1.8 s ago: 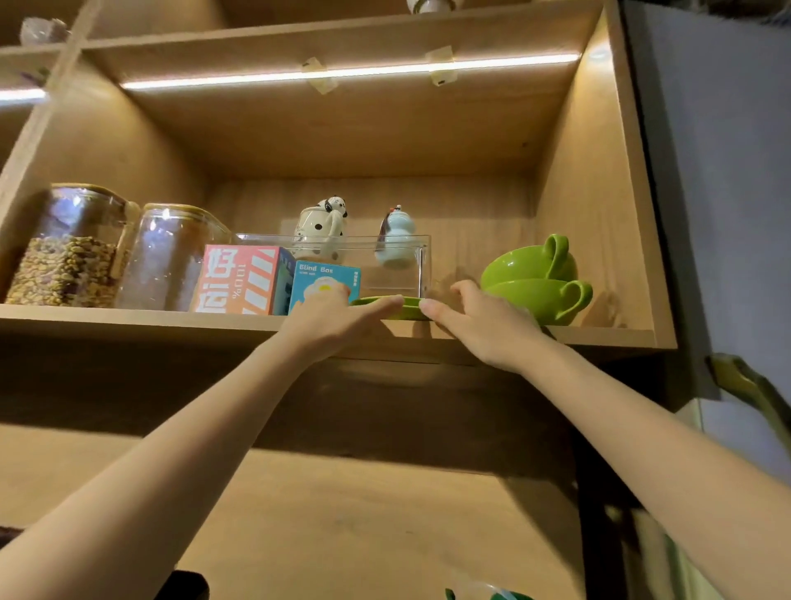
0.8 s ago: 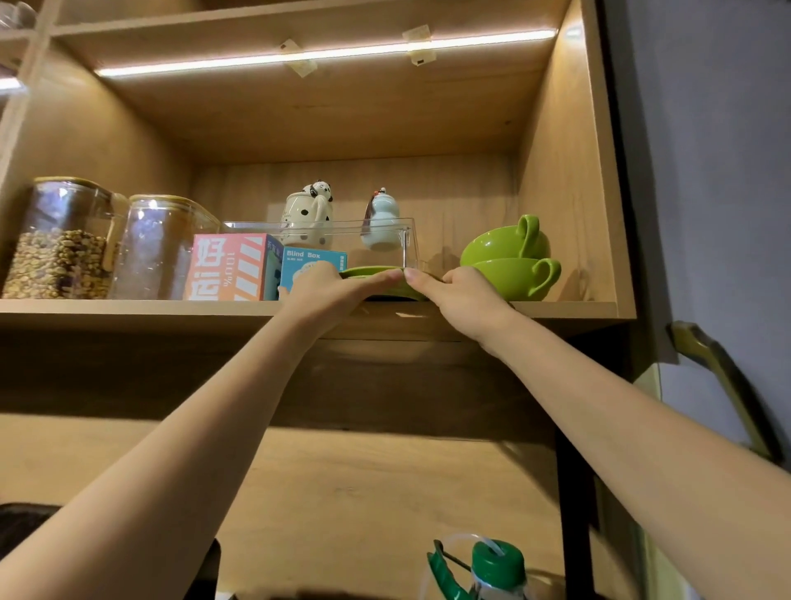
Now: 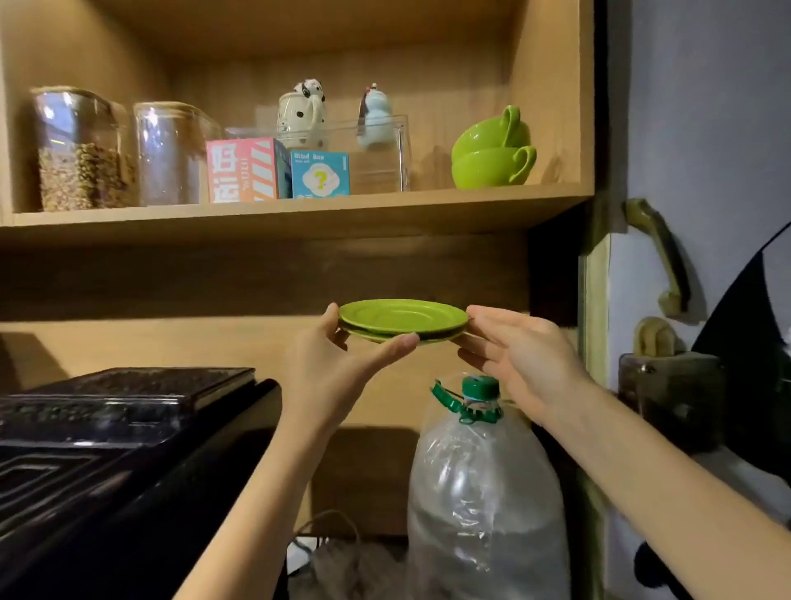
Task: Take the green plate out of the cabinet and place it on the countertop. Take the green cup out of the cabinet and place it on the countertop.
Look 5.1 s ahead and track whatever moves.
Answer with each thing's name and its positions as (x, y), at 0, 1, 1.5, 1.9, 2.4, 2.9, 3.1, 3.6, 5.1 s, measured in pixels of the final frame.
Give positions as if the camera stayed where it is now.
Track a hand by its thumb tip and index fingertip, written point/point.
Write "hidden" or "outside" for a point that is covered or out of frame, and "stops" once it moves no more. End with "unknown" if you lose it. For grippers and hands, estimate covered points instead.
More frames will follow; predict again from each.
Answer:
green saucer: (403, 315) outside outside outside outside stops
left hand: (433, 338)/(374, 295) outside outside outside outside outside (496, 582)/(488, 540) (516, 275)/(492, 246) (515, 151)/(465, 172)
right hand: (473, 322)/(461, 310) outside outside outside outside outside (513, 568)/(498, 500) (525, 312)/(520, 259) (535, 125)/(524, 156)

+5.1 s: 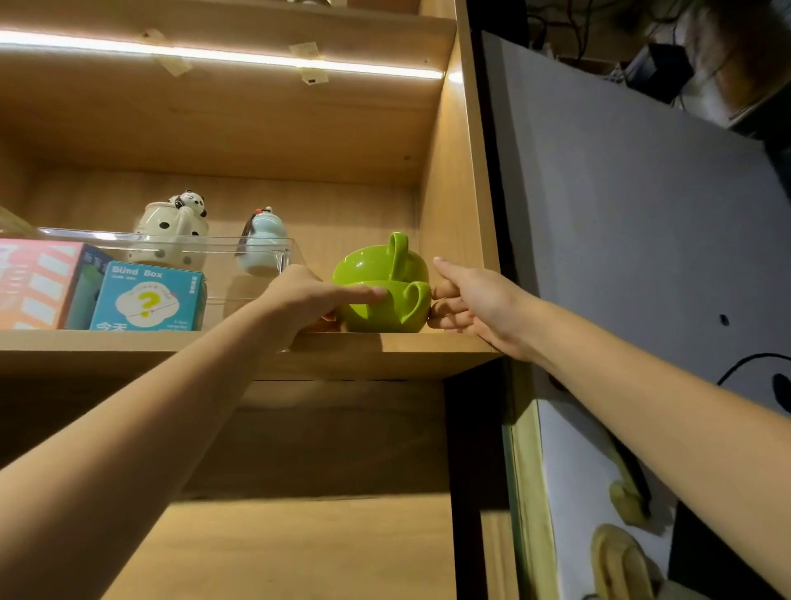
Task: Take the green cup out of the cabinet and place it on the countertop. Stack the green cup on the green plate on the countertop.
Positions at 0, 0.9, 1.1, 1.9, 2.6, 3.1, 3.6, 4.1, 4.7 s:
green cup: (381, 266) (348, 238) (349, 390) hidden hidden hidden hidden hidden hidden
green cup: (383, 308) (353, 318) (351, 518) hidden hidden hidden hidden hidden hidden
left hand: (398, 289)/(349, 309) (384, 280)/(323, 317) (390, 495)/(332, 441) unknown
right hand: (431, 261)/(424, 296) (459, 292)/(450, 296) (473, 424)/(472, 429) unknown

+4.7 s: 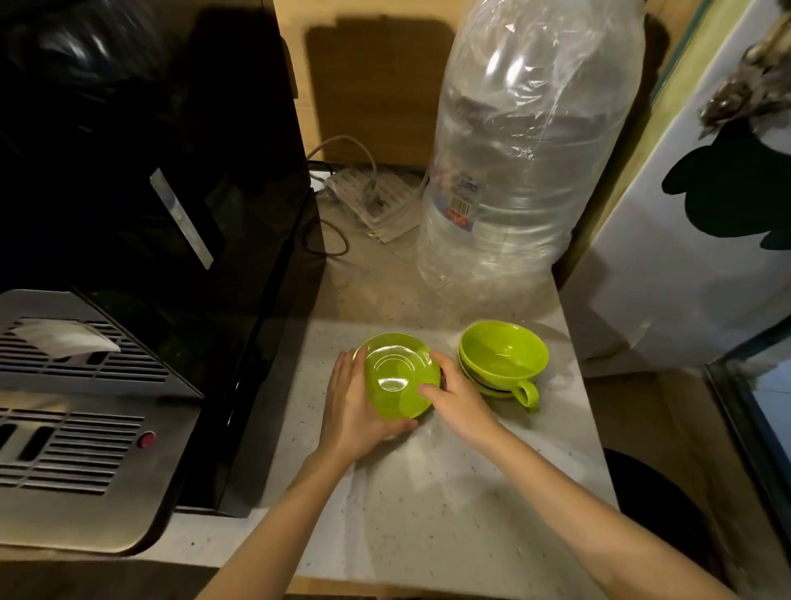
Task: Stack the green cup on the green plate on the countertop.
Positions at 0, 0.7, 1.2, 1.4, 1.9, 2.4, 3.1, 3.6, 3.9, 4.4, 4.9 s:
green saucer: (398, 375) (394, 480) (395, 475) (395, 466) stops
green cup: (504, 353) (504, 353) (504, 353) (504, 353) (504, 353) (504, 352) (491, 335) (401, 337) (398, 345) stops
left hand: (422, 426)/(367, 346) (418, 540)/(359, 442) (418, 538)/(362, 441) (417, 527)/(365, 430) (431, 513)/(366, 400) (504, 387)/(470, 333) (491, 368)/(455, 327) (412, 374)/(374, 337) (409, 383)/(373, 348) (409, 374)/(376, 342) (518, 383)/(481, 315)
right hand: (418, 387)/(427, 351) (417, 523)/(429, 442) (420, 516)/(434, 437) (419, 503)/(434, 428) (433, 470)/(448, 406) (541, 380)/(541, 387) (511, 376)/(502, 373) (430, 379)/(424, 377) (426, 385)/(422, 382) (433, 380)/(431, 369) (546, 384)/(544, 372)

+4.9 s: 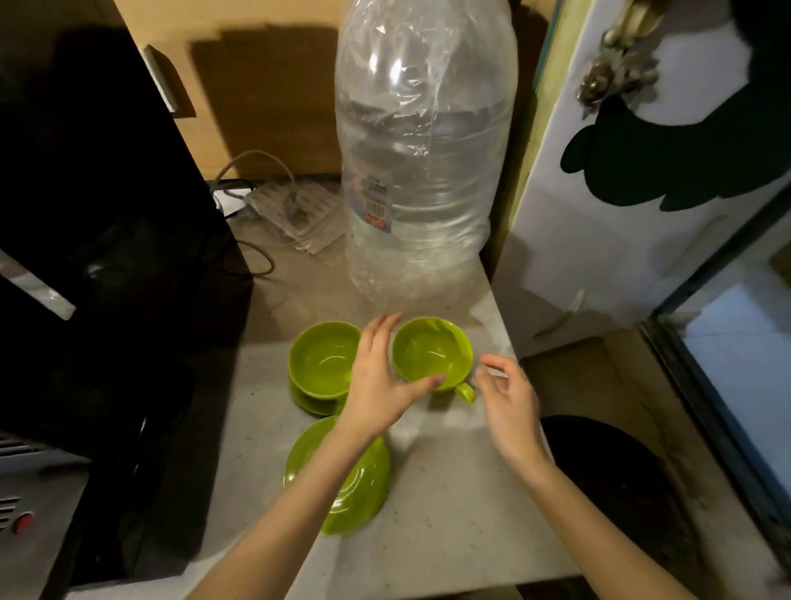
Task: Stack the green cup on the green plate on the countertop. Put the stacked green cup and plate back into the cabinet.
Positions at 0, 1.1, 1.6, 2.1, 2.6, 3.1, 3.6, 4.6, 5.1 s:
green saucer: (342, 478) (342, 478) (342, 478) (342, 478) (342, 478) (343, 511) (347, 513) outside hidden
green cup: (433, 354) (405, 355) (324, 446) (333, 464) (332, 466) (334, 461) (339, 449) hidden hidden
left hand: (445, 376)/(403, 316) (427, 405)/(359, 327) (368, 501)/(271, 430) (367, 520)/(284, 447) (294, 485)/(273, 462) (297, 505)/(303, 504) (295, 503)/(302, 497) outside unknown
right hand: (477, 372)/(475, 360) (441, 401)/(433, 398) (378, 483)/(369, 483) (385, 498)/(375, 490) (403, 452)/(392, 456) (384, 461)/(379, 459) (394, 460)/(394, 457) outside unknown

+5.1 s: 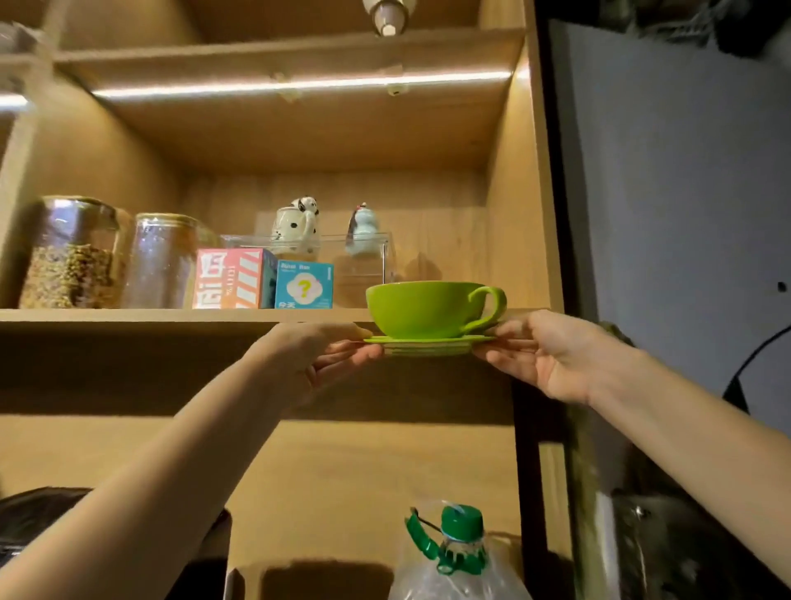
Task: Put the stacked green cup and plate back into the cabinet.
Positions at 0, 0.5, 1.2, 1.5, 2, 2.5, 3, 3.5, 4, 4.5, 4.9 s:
green saucer: (429, 343) (387, 286) (381, 301) (373, 303) (366, 304) stops
green cup: (426, 308) (387, 259) (381, 279) (372, 282) stops
left hand: (369, 341)/(373, 347) (348, 285)/(341, 283) (348, 300)/(339, 300) (343, 300)/(334, 303) (333, 289)/(328, 303) (353, 362)/(356, 338) outside outside outside outside outside
right hand: (493, 341)/(483, 340) (439, 282)/(431, 286) (424, 295)/(426, 305) (411, 299)/(420, 310) (421, 296)/(419, 304) (428, 361)/(424, 336) outside outside outside outside outside

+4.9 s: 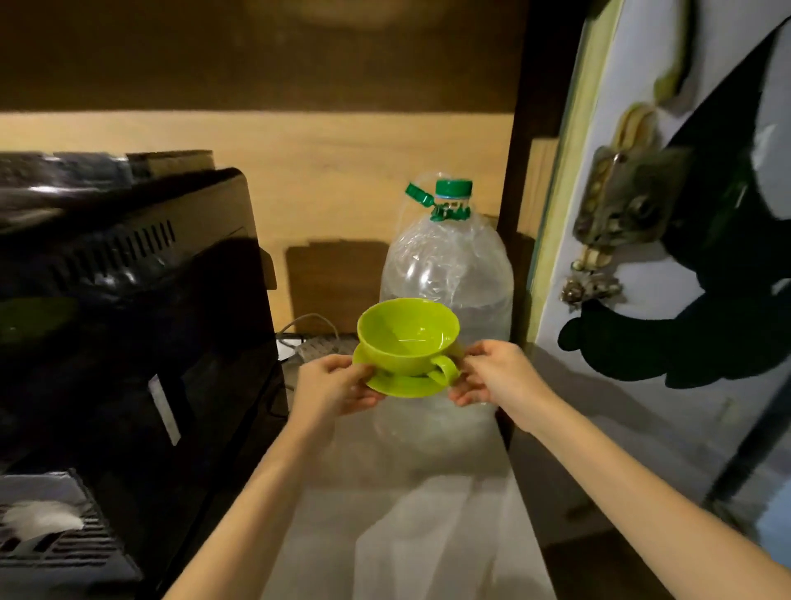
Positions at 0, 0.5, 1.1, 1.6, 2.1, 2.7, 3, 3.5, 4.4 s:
green saucer: (405, 381) (465, 82) outside outside outside outside outside outside outside
green cup: (408, 335) (466, 39) outside outside outside outside outside outside outside
left hand: (373, 370)/(373, 368) (399, 81)/(407, 85) outside outside outside outside outside outside outside
right hand: (452, 365)/(447, 362) (522, 109)/(519, 101) outside outside outside outside outside outside outside

